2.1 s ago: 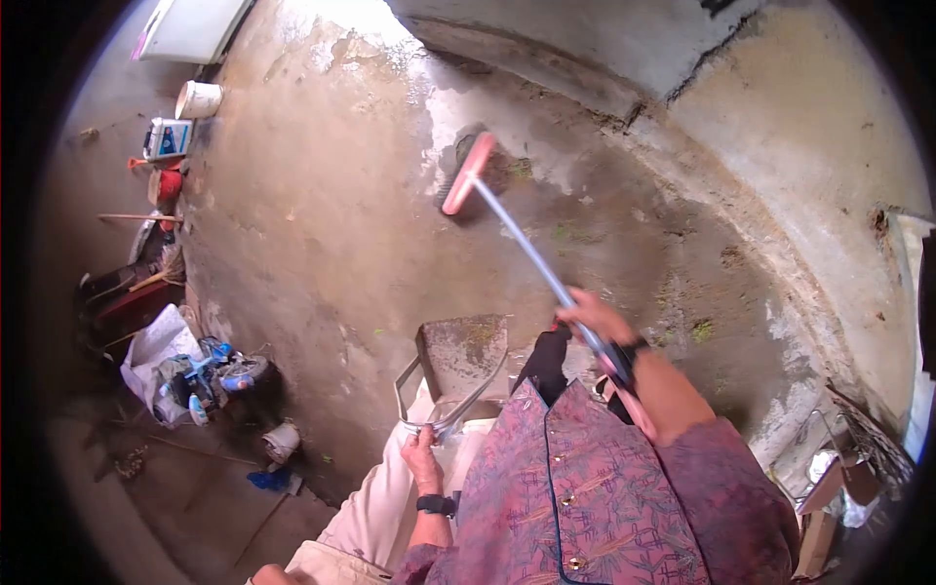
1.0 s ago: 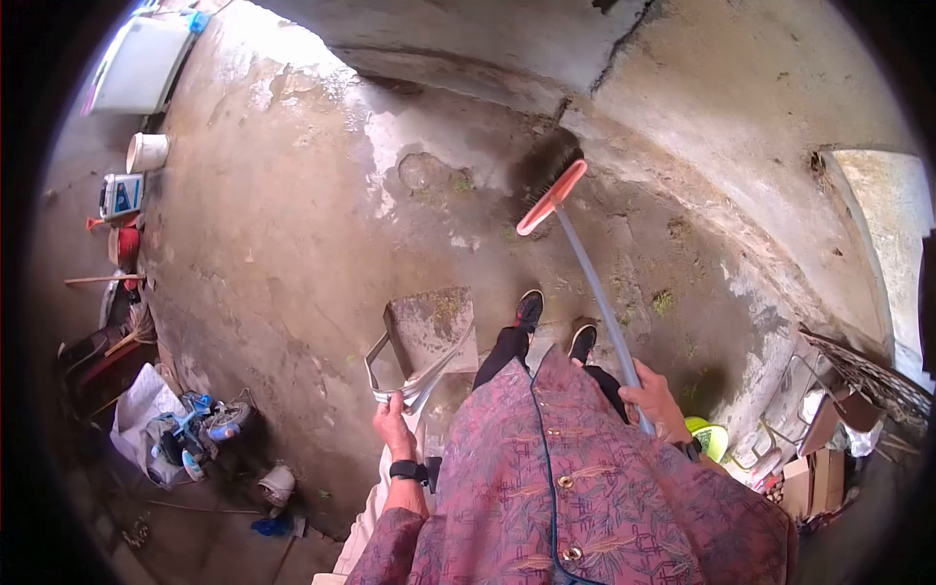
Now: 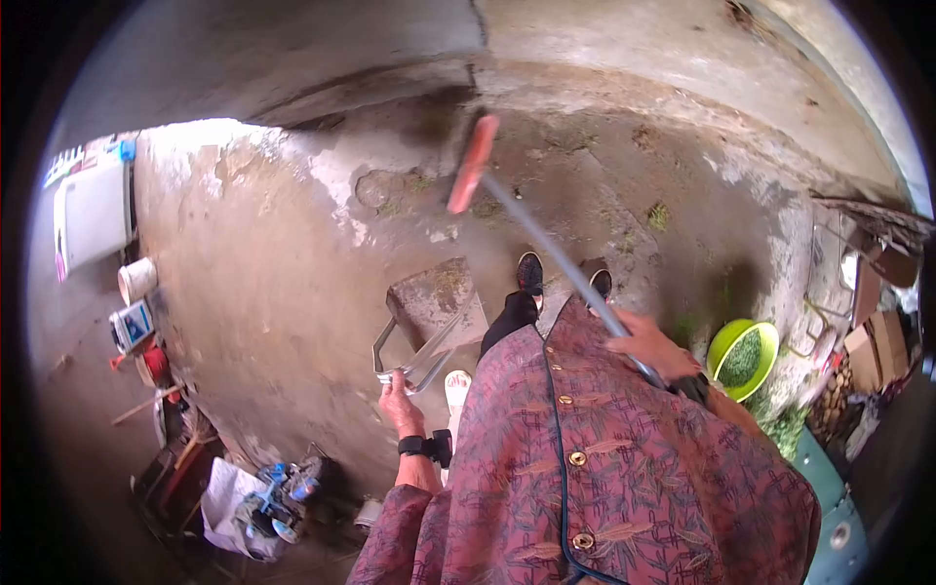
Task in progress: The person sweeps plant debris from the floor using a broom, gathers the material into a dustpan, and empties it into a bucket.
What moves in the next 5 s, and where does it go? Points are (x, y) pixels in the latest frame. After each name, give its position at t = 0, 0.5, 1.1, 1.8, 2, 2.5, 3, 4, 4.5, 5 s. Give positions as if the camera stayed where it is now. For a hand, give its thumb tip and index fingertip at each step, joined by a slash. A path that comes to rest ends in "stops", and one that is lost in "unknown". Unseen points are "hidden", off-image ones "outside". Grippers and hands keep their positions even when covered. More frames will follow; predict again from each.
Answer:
pink broom with gray handle: (544, 240) (626, 267) (579, 254) (682, 303) (689, 300) (674, 309) (733, 347) (705, 381) (738, 340) (712, 300)
metal long-handled dustpan: (436, 312) (451, 304) (479, 295) (537, 314) (542, 324) (541, 350) (577, 298) (687, 210) (679, 197) (659, 181)
left hand: (398, 372)/(404, 376) (398, 362)/(408, 375) (416, 357)/(419, 370) (464, 367)/(464, 385) (470, 391)/(470, 404) (469, 409)/(473, 416) (520, 331)/(508, 355) (673, 202)/(661, 204) (667, 196)/(655, 195) (649, 185)/(640, 182)
right hand: (613, 346)/(600, 316) (656, 350)/(651, 327) (595, 308)/(592, 299) (671, 339)/(668, 337) (676, 337)/(676, 334) (671, 344)/(669, 337) (717, 403)/(720, 381) (690, 391)/(690, 391) (713, 396)/(721, 380) (693, 352)/(706, 332)

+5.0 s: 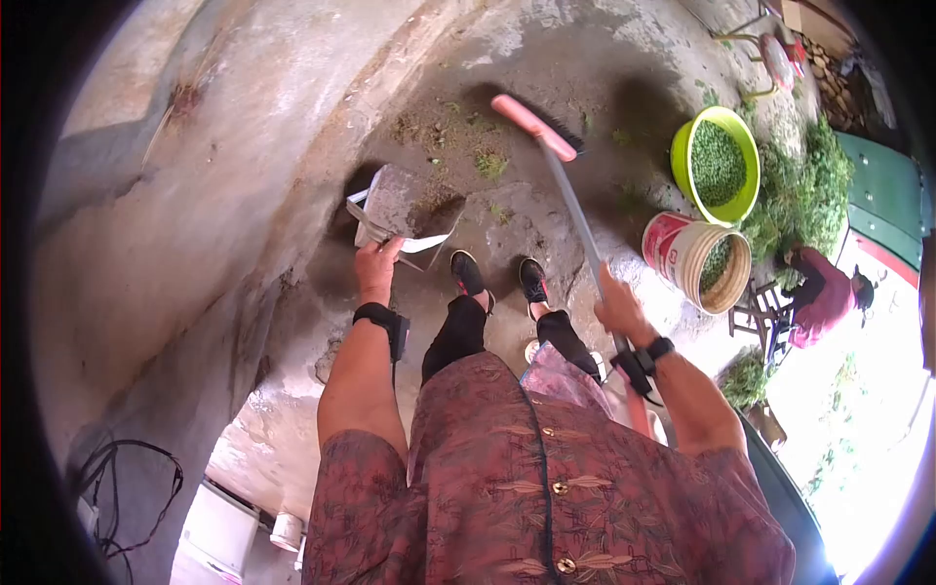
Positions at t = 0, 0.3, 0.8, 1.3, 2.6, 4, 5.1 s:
pink broom with gray handle: (581, 225) (596, 193) (548, 184) (530, 219) (477, 253) (461, 236) (466, 265)
metal long-handled dustpan: (405, 215) (399, 215) (389, 212) (389, 211) (383, 219) (374, 252) (394, 312)
left hand: (399, 238)/(395, 241) (398, 231)/(397, 233) (387, 224)/(386, 232) (387, 220)/(386, 223) (394, 218)/(387, 229) (372, 272)/(375, 279) (385, 330)/(390, 339)
right hand: (607, 301)/(607, 261) (634, 282)/(636, 232) (629, 261)/(611, 216) (602, 291)/(579, 244) (558, 337)/(538, 283) (564, 316)/(538, 276) (582, 293)/(537, 268)

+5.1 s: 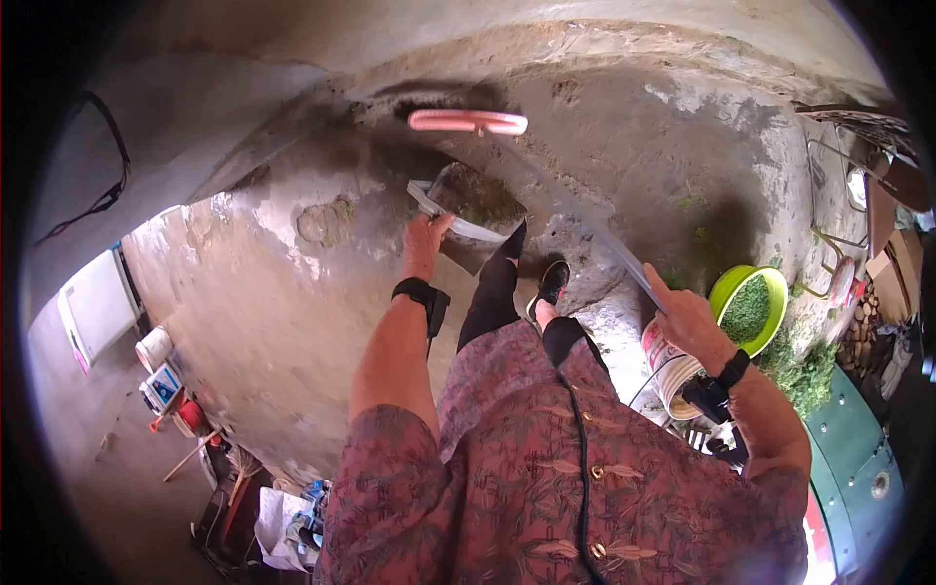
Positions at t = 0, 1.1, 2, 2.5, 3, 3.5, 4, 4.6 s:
pink broom with gray handle: (592, 222) (614, 253) (492, 301) (583, 282) (656, 322) (783, 298) (794, 259) (854, 258)
metal long-handled dustpan: (471, 209) (459, 234) (418, 263) (436, 243) (489, 224) (572, 230) (704, 181) (760, 145)
left hand: (452, 217)/(442, 230) (439, 253)/(426, 261) (431, 267)/(421, 268) (407, 308)/(410, 308) (409, 314)/(398, 285) (494, 333)/(473, 281) (657, 212)/(642, 223) (742, 177)/(735, 128)
right hand: (665, 314)/(648, 270) (649, 336)/(650, 287) (578, 392)/(569, 345) (615, 399)/(620, 350) (642, 359)/(642, 353) (765, 326)/(760, 328) (792, 271)/(786, 268) (849, 283)/(844, 274)

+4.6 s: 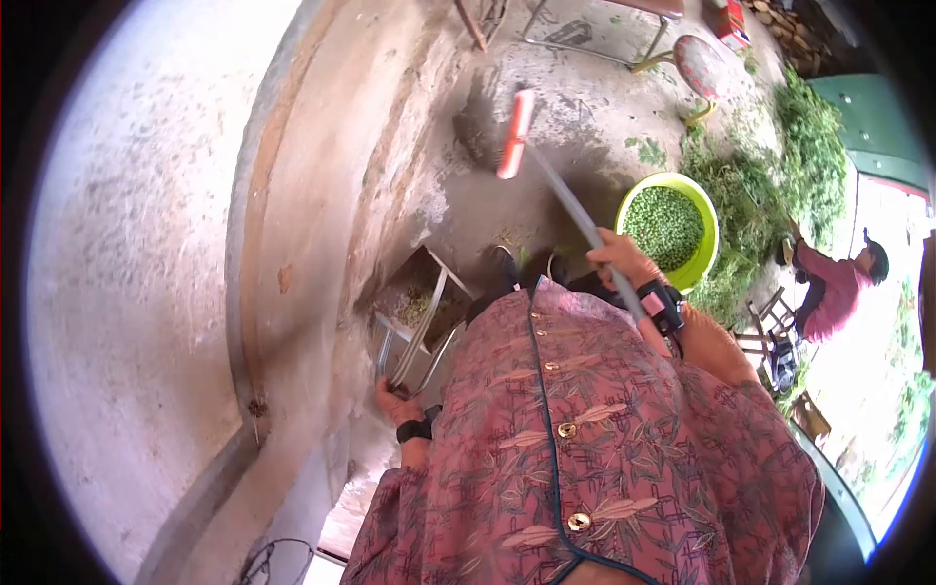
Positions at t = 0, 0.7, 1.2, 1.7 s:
pink broom with gray handle: (575, 209) (658, 149) (603, 90) (693, 98)
metal long-handled dustpan: (421, 303) (448, 254) (488, 172) (488, 97)
left hand: (417, 384)/(386, 374) (404, 356)/(400, 357) (413, 232)/(418, 243) (422, 154)/(423, 153)
right hand: (590, 253)/(585, 242) (680, 186)/(678, 186) (609, 106)/(609, 108) (705, 129)/(703, 129)

